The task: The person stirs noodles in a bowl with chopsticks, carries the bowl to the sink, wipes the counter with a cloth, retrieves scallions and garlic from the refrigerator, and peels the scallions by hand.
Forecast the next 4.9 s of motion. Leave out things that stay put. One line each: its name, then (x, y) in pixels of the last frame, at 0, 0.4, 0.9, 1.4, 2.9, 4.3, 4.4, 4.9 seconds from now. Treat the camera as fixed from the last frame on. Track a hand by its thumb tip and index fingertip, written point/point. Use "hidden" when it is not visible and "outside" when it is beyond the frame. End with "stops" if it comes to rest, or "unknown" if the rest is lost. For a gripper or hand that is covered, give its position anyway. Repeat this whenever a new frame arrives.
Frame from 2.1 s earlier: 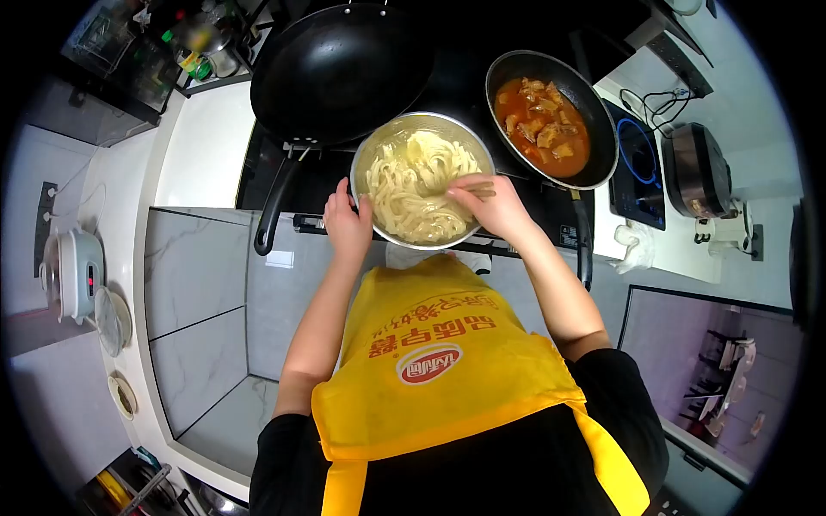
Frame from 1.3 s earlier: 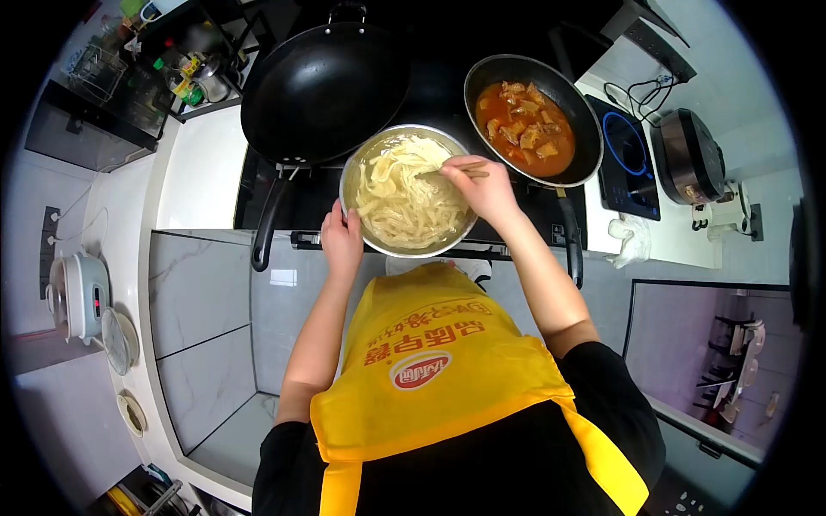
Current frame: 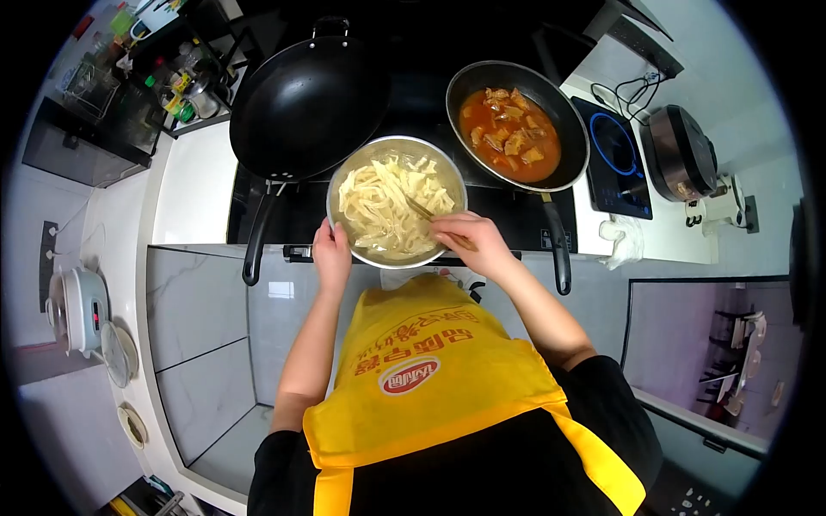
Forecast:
pair of wooden chopsticks: (436, 221) (449, 191) (437, 194) (438, 215) (460, 226) (478, 204) (468, 205) (477, 207)
left hand: (336, 224)/(334, 218) (337, 225)/(335, 218) (343, 227)/(324, 213) (372, 213)/(354, 195) (352, 226)/(345, 215) (342, 236)/(327, 217) stops
right hand: (439, 237)/(434, 227) (452, 195)/(454, 187) (449, 190)/(447, 186) (467, 211)/(460, 210) (460, 231)/(460, 222) (483, 196)/(480, 194) (475, 198)/(472, 196) (486, 199)/(486, 197)

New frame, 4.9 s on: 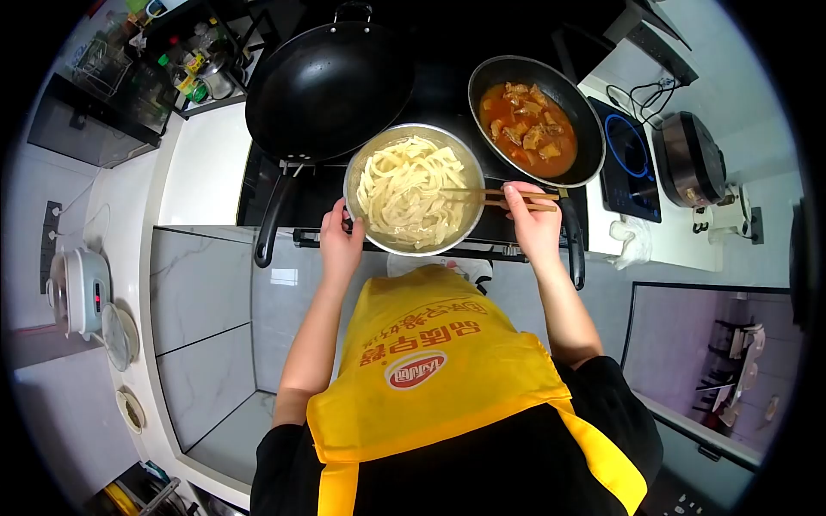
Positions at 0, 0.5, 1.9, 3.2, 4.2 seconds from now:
pair of wooden chopsticks: (498, 197) (478, 188) (493, 190) (492, 200) (450, 202)
right hand: (508, 190)/(507, 188) (489, 187)/(486, 184) (494, 192)/(496, 186) (490, 207)/(487, 198) (447, 206)/(446, 199)

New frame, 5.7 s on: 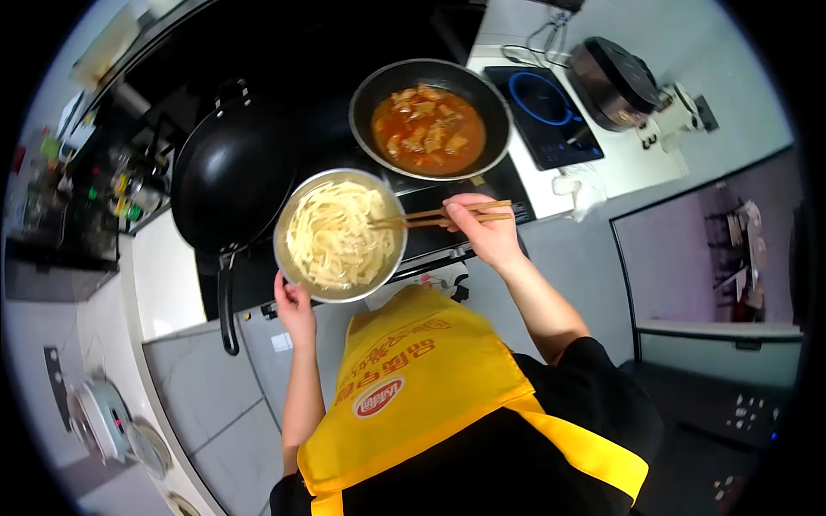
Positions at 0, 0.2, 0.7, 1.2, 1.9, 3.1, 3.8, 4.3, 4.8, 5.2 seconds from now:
pair of wooden chopsticks: (441, 215) (539, 162) (505, 195) stops
left hand: (300, 285)/(282, 273) (299, 286)/(282, 273) (297, 283)/(287, 275) (297, 287)/(289, 281) (311, 394)/(308, 388) outside outside outside outside outside
right hand: (451, 207)/(447, 204) (571, 159)/(563, 155) (515, 214)/(509, 200) (503, 247)/(506, 238) (426, 284)/(434, 285) outside outside outside outside outside

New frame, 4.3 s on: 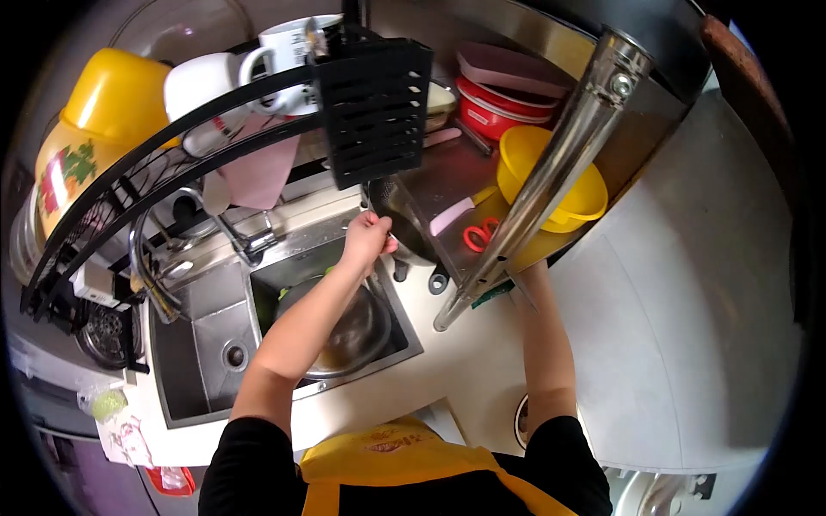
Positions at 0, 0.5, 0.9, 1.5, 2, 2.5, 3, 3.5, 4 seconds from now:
steel colander bowl: (403, 219) (267, 327) (210, 359) (223, 361) stops
left hand: (389, 219)/(383, 224) (222, 358)/(216, 365) (187, 376)/(183, 379) (207, 372)/(210, 373) (295, 459)/(309, 444) outside outside outside outside
right hand: (527, 206)/(500, 202) (503, 233)/(488, 219) (511, 263)/(506, 262) outside outside outside outside outside outside

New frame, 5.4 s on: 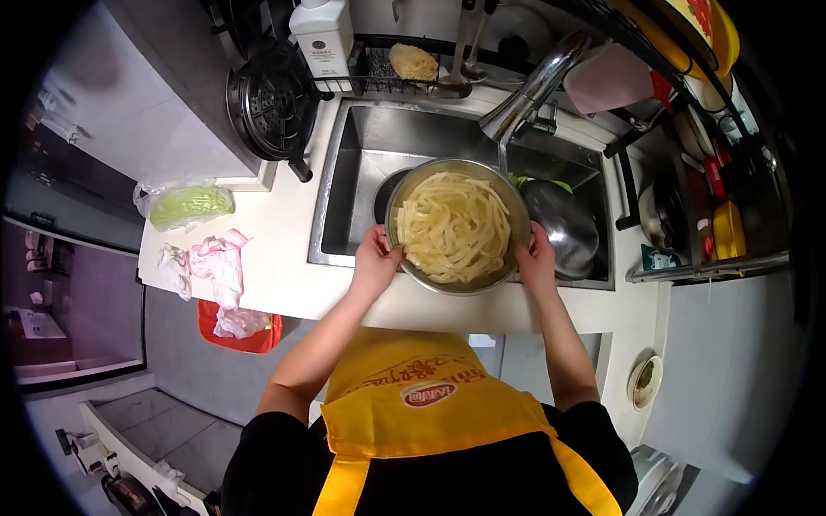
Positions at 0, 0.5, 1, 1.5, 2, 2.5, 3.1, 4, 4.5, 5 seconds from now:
steel bowl of noodles: (457, 226) (422, 203) (417, 206) (421, 201) stops
pink and white cloth: (221, 264) (221, 264) (221, 264) (221, 264) (221, 264) (280, 247) (483, 284) (441, 268) (295, 256) (298, 237)
large steel basin: (563, 228) (563, 228) (563, 228) (563, 228) (563, 228) (563, 228) (563, 228) (563, 228) (601, 199) (584, 222)
left hand: (399, 248)/(391, 233) (373, 217)/(364, 205) (377, 217)/(364, 204) (381, 214)/(366, 200) (276, 223)/(259, 205) (329, 282)/(306, 251) (483, 330)/(506, 293) (432, 298)/(447, 279) (280, 256)/(273, 237) (282, 232)/(284, 214)
right hand: (520, 244)/(525, 222) (476, 216)/(485, 205) (460, 217)/(471, 214) (463, 214)/(474, 209) (488, 255)/(494, 242) (449, 243)/(454, 227) (536, 341)/(546, 333) (552, 259)/(545, 256) (629, 254)/(620, 255) (615, 293)/(610, 303)

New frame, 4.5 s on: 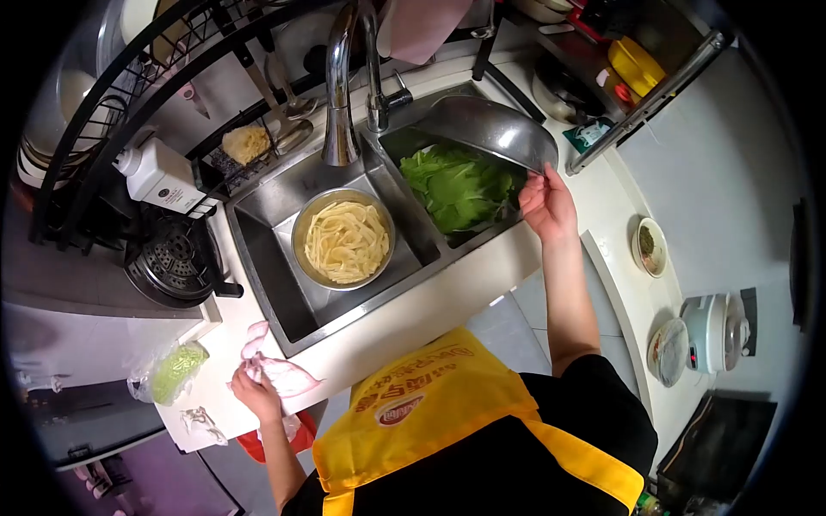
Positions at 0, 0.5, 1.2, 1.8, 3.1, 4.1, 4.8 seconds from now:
pink and white cloth: (274, 365) (266, 348) (264, 349) (265, 346) (263, 347) (262, 376) (188, 424)
large steel basin: (488, 133) (485, 167) (475, 167) (556, 225) (588, 225) stops
left hand: (261, 374)/(245, 363) (249, 354)/(240, 339) (249, 359)/(241, 344) (251, 355)/(244, 340) (262, 344)/(240, 341) (335, 482)/(326, 484) outside
right hand: (548, 163)/(539, 172) (554, 216)/(555, 229) (532, 253)/(525, 251) (579, 304)/(574, 293) (515, 326)/(512, 329) (306, 393)/(288, 380) (187, 446)/(173, 432)

